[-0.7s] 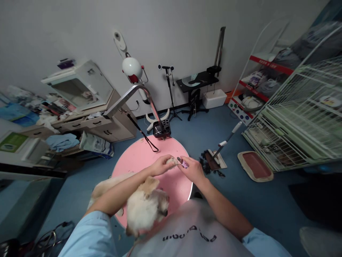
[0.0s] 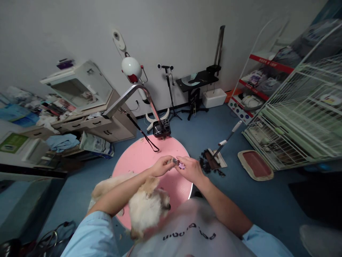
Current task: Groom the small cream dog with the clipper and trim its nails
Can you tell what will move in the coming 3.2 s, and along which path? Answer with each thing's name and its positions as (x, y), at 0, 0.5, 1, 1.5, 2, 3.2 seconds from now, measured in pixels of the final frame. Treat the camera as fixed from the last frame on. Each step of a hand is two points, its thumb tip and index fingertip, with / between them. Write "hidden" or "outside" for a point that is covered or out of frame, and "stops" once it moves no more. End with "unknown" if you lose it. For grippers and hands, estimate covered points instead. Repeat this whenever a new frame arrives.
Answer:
left hand: (177, 162)/(175, 165) (176, 159)/(173, 163) (175, 159)/(174, 162) (176, 160)/(174, 163) (175, 160)/(175, 160) (167, 172)/(168, 161)
right hand: (176, 164)/(175, 159) (177, 165)/(176, 157) (178, 163)/(176, 158) (176, 164)/(174, 159) (175, 167)/(174, 160) (174, 157)/(177, 155)

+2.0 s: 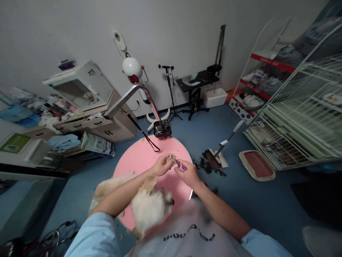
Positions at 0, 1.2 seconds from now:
purple nail clipper: (181, 166) (180, 159)
left hand: (176, 160)/(176, 160) (168, 172)/(169, 162)
right hand: (176, 167)/(175, 160) (175, 157)/(177, 155)

